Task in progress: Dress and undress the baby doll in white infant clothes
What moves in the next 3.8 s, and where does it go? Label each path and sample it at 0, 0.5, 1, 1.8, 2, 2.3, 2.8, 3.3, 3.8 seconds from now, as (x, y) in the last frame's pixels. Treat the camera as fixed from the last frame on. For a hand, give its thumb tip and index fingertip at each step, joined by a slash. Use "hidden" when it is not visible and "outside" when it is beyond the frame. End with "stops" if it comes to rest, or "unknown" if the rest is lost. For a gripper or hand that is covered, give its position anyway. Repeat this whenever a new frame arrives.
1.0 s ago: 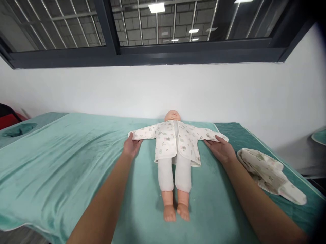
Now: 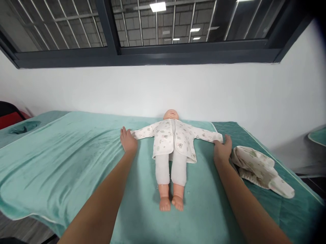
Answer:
white printed baby pants: (260, 169) (260, 169) (260, 169) (260, 169) (260, 169) (260, 169) (205, 158) (160, 177) (142, 178)
left hand: (132, 137)/(132, 130) (143, 137)/(136, 131) (141, 140)/(133, 133) (135, 148)/(131, 140) (134, 150)/(132, 142) (135, 153)/(132, 145) (163, 156)/(161, 126) (153, 175)/(146, 142) unknown

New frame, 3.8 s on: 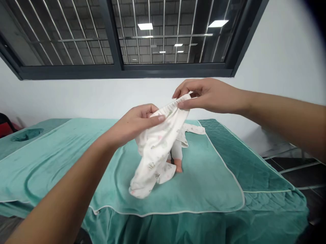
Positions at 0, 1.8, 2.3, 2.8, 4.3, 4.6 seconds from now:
baby doll: (176, 147) (176, 147) (176, 147) (176, 147) (176, 147) (171, 141)
white printed baby pants: (157, 146) (167, 152) (160, 153) (167, 144) (174, 169) (175, 180)
left hand: (168, 116)/(161, 118) (169, 132)/(173, 129) unknown
right hand: (179, 108)/(185, 104) (171, 122)/(166, 128) (172, 142)/(166, 144) unknown

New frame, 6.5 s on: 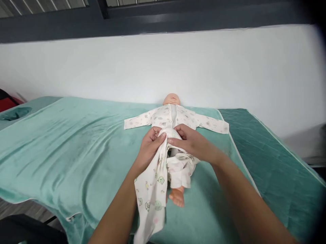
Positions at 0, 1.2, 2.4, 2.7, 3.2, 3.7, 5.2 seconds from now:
white printed baby pants: (166, 169) (167, 167) (169, 165) (170, 163) (169, 164) (170, 167) (164, 188)
left hand: (166, 134)/(164, 137) (163, 143)/(163, 140) (161, 148)/(162, 138) (170, 155)/(167, 138) (160, 149)/(163, 135) (168, 154)/(165, 145) (149, 205)/(151, 206)
right hand: (169, 142)/(172, 139) (164, 146)/(163, 142) (169, 144)/(166, 139) (170, 138)/(169, 135) (167, 138)/(164, 137) (168, 139)/(163, 141) (166, 173)/(167, 172)

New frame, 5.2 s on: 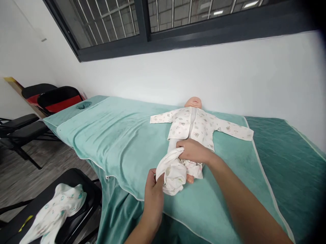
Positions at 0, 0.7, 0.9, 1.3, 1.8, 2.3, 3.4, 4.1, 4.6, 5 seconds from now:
white printed baby jacket: (192, 126) (192, 126) (192, 126) (192, 126) (192, 126) (192, 126) (185, 121) (188, 125) (188, 121) (188, 121)
white printed baby pants: (176, 169) (178, 162) (177, 159) (180, 154) (181, 152) (185, 155) (182, 157) stops
left hand: (164, 172)/(165, 174) (167, 154)/(165, 153) (166, 144)/(164, 144) (167, 134)/(167, 134) (168, 133)/(168, 131) (167, 142)/(172, 142) (158, 122)/(162, 124) (152, 130)/(152, 130) (166, 136)/(171, 134) (169, 136)/(171, 139)
right hand: (179, 155)/(181, 155) (178, 159)/(180, 158) (178, 158)/(177, 155) (182, 148)/(181, 147) (183, 142)/(180, 141) (199, 128)/(200, 132) (205, 131)/(206, 137) (238, 152)/(242, 163) (210, 153)/(210, 150) (203, 149)/(204, 152)

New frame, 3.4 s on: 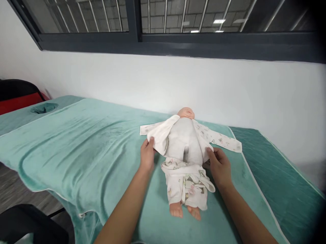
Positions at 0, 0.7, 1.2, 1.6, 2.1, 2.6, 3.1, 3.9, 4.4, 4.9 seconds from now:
white printed baby pants: (186, 183) (186, 183) (186, 183) (186, 183) (186, 183) (186, 177) (190, 169) (186, 168) stops
left hand: (154, 137)/(157, 139) (145, 146)/(144, 146) (163, 154)/(168, 151) (167, 154)/(168, 157) (170, 162)/(169, 160) (169, 150)/(167, 152) (170, 145)/(167, 149) (168, 146)/(169, 140) (169, 146)/(170, 141) (170, 146)/(171, 140)
right hand: (208, 148)/(207, 154) (237, 168)/(241, 179) (213, 172)/(212, 168) (205, 167)/(205, 171) (203, 176)/(205, 175) (204, 168)/(205, 171) (202, 142)/(205, 146) (202, 161)/(202, 159) (202, 151)/(205, 150) (200, 152)/(199, 149)

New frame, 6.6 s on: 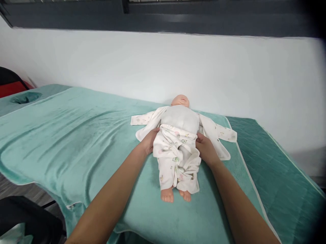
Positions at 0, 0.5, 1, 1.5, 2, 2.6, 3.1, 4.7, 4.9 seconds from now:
right hand: (190, 141)/(189, 139) (194, 139)/(192, 137) (199, 138)/(198, 135) (191, 138)/(193, 139) (192, 121)/(194, 125) (194, 136)/(195, 134) (192, 137)/(193, 132) (189, 135)/(187, 131) unknown

